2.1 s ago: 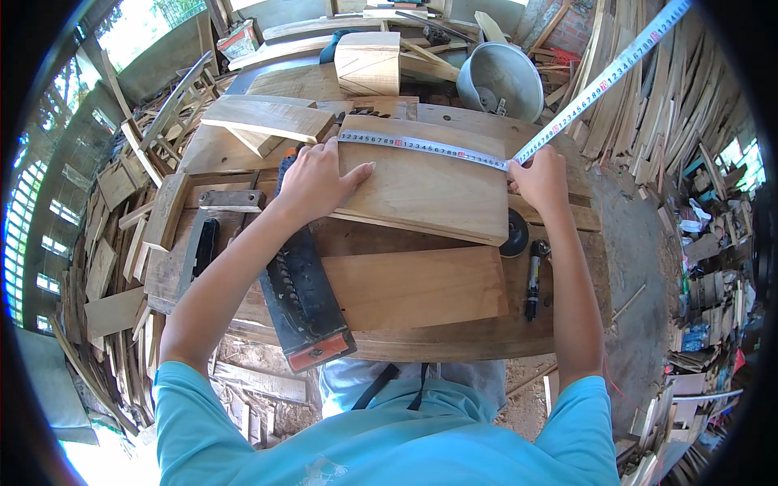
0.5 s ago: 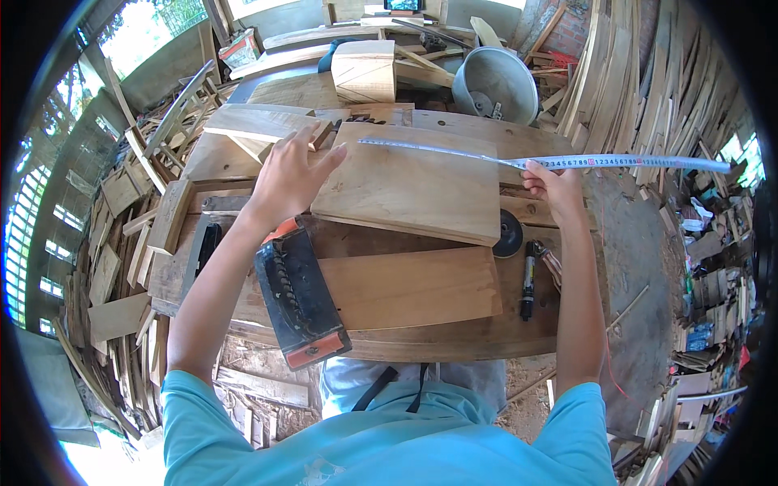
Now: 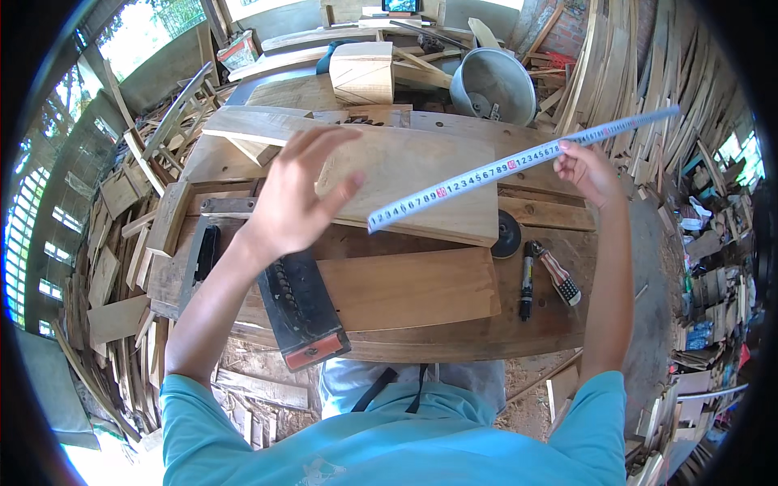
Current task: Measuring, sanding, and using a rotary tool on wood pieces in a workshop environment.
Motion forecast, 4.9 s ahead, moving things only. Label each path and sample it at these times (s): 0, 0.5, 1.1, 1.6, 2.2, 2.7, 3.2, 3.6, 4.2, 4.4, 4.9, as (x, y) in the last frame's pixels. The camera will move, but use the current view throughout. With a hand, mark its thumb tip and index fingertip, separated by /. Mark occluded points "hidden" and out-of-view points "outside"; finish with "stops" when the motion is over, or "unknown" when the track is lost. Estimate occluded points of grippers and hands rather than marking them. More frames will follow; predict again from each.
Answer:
white measuring tape strip: (523, 160) (488, 106) (430, 95) (412, 94) (420, 88) (407, 93) (410, 94) (417, 94) stops
left hand: (362, 182)/(356, 131) (382, 275)/(407, 210) (397, 278)/(405, 201) (396, 282)/(398, 204) (403, 286)/(408, 203) (396, 281)/(399, 201) (390, 280)/(398, 199) (388, 278)/(400, 197) unknown
right hand: (562, 142)/(557, 144) (503, 70)/(505, 69) (444, 50)/(441, 54) (419, 75)/(422, 79) (427, 72)/(426, 71) (419, 75)/(423, 74) (421, 76)/(427, 75) (423, 77)/(430, 74) (421, 79)/(426, 79) (419, 83)/(425, 82) (427, 83)/(433, 84)

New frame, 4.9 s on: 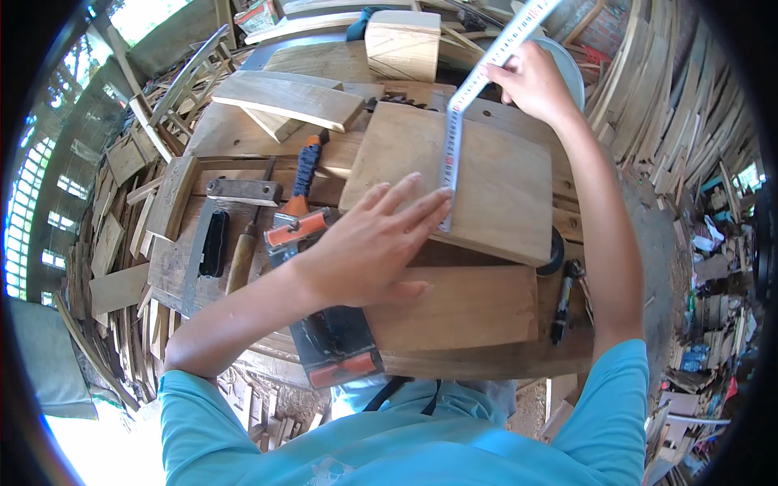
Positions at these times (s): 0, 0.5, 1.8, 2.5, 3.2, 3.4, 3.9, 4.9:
white measuring tape strip: (478, 79) (487, 88) (604, 279) (220, 136) (208, 153) stops
wide pale wooden board: (459, 180) (459, 180) (459, 180) (459, 180) (447, 181) (449, 179) (479, 180) (604, 192)
left hand: (421, 282)/(444, 198) (430, 293)/(450, 213) (552, 296)/(580, 254) (193, 279)/(182, 273) (197, 280)/(175, 270) (242, 282)/(218, 261) (262, 304)/(246, 280) (239, 299)/(233, 282)
right hand: (484, 69)/(488, 70) (505, 77)/(507, 80) (654, 276)/(652, 268) (447, 222)/(447, 136) (463, 149)/(501, 155) (465, 145)/(500, 141) (487, 110)/(557, 134) (640, 184)/(644, 209)

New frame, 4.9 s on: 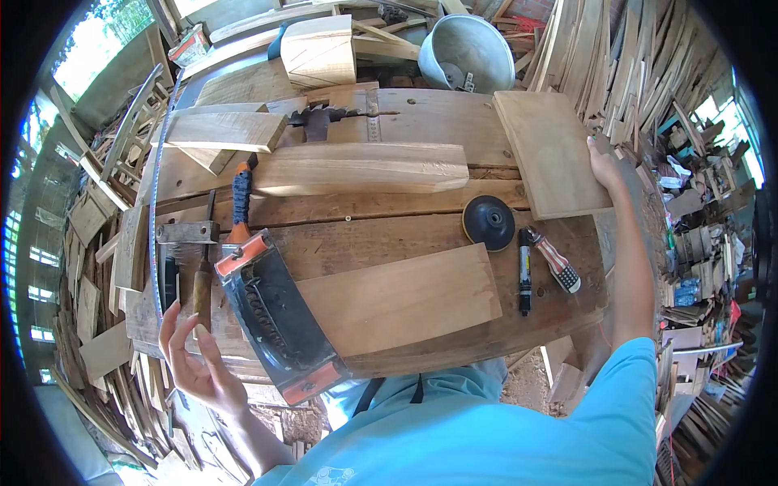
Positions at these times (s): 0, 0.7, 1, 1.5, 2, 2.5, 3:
red and white screwdriver: (556, 260) (556, 260) (556, 260) (556, 260) (556, 260) (591, 251) (377, 183)
left hand: (201, 333)/(194, 317) (213, 323)/(204, 311) (211, 321)/(203, 308) (286, 254)/(286, 247) (347, 217)/(327, 210) (311, 255)/(296, 223) (277, 323)/(254, 262)
right hand: (588, 136)/(599, 161) (581, 145)/(596, 164) (586, 141)/(607, 154) (499, 146)/(512, 149) (547, 209)/(557, 210) (579, 262)/(590, 250) (387, 193)/(381, 162)

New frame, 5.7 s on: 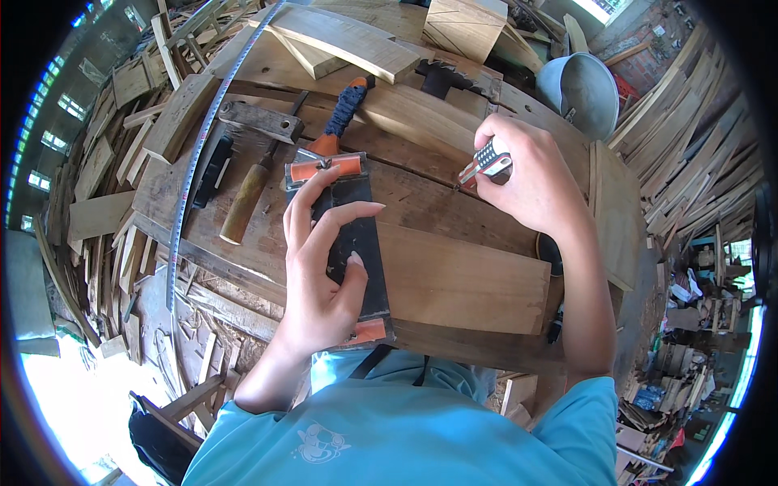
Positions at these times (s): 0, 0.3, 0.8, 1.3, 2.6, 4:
red and white screwdriver: (485, 162) (498, 163) (492, 166) (491, 167) (566, 190) (585, 313)
right hand: (484, 175)/(491, 150) (501, 174)/(510, 150) (493, 174)/(502, 152) (486, 176)/(497, 153) (565, 172)/(581, 184) (598, 305)/(592, 313)

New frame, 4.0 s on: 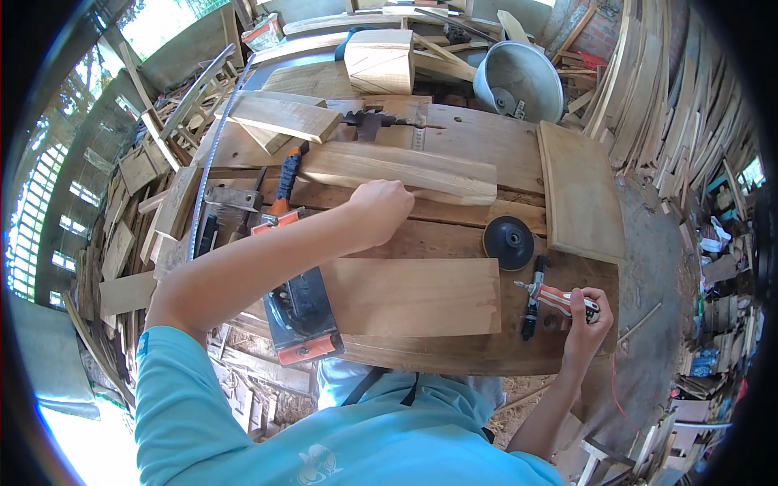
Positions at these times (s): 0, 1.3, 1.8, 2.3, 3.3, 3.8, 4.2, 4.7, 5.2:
red and white screwdriver: (562, 300) (553, 301) (549, 303) (548, 302) (547, 304) (548, 308) (545, 303) (543, 299) (541, 297)
left hand: (377, 221)/(385, 218) (396, 233)/(383, 223) (384, 225)/(368, 215) (388, 224)/(385, 219) (389, 222)/(378, 218) (380, 222)/(366, 213) (371, 217)/(360, 207) (367, 205)/(358, 203) (359, 201)/(357, 200)
right hand: (578, 287)/(576, 298) (569, 290)/(569, 296) (566, 290)/(568, 296) (564, 291)/(566, 297) (564, 294)/(565, 299) (566, 297)/(566, 302) (564, 293)/(563, 298) (561, 288)/(562, 293) (560, 286)/(560, 291)

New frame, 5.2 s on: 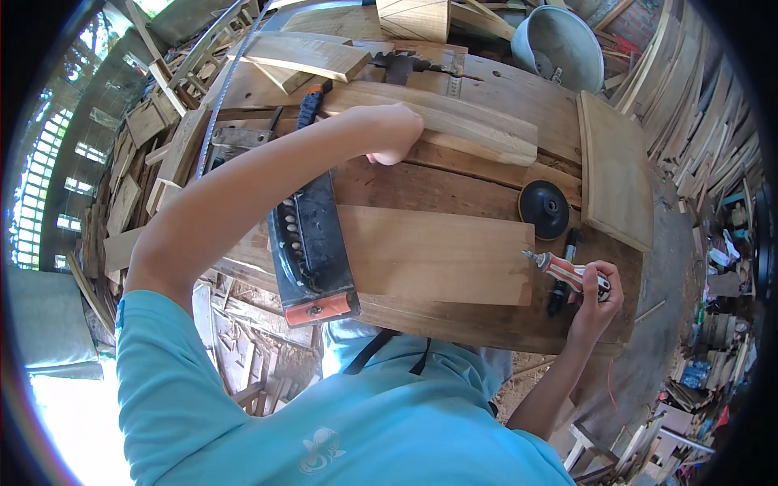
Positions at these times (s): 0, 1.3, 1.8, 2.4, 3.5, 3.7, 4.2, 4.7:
red and white screwdriver: (569, 273) (572, 277) (584, 262) (463, 206) (511, 244) (514, 248) (510, 250) (530, 251)
small metal screw: hidden hidden (403, 137) (408, 222) (493, 216) (492, 218) (484, 224) hidden
black and orange hand sander: (308, 237) (308, 237) (308, 237) (308, 237) (505, 74) (525, 79) (549, 100) (540, 100)
left hand: (385, 148)/(383, 147) (381, 149)/(374, 147) (386, 115)/(386, 116) (400, 199)/(407, 183) (509, 65)/(526, 44) (518, 67)/(537, 63) (530, 98)/(550, 77) (411, 302)/(445, 206)
right hand: (590, 265)/(588, 270) (594, 268)/(592, 274) (604, 244)/(601, 236) (407, 207)/(424, 175) (498, 225)/(502, 209) (499, 224)/(501, 210) (479, 234)/(495, 213) (532, 219)/(533, 207)

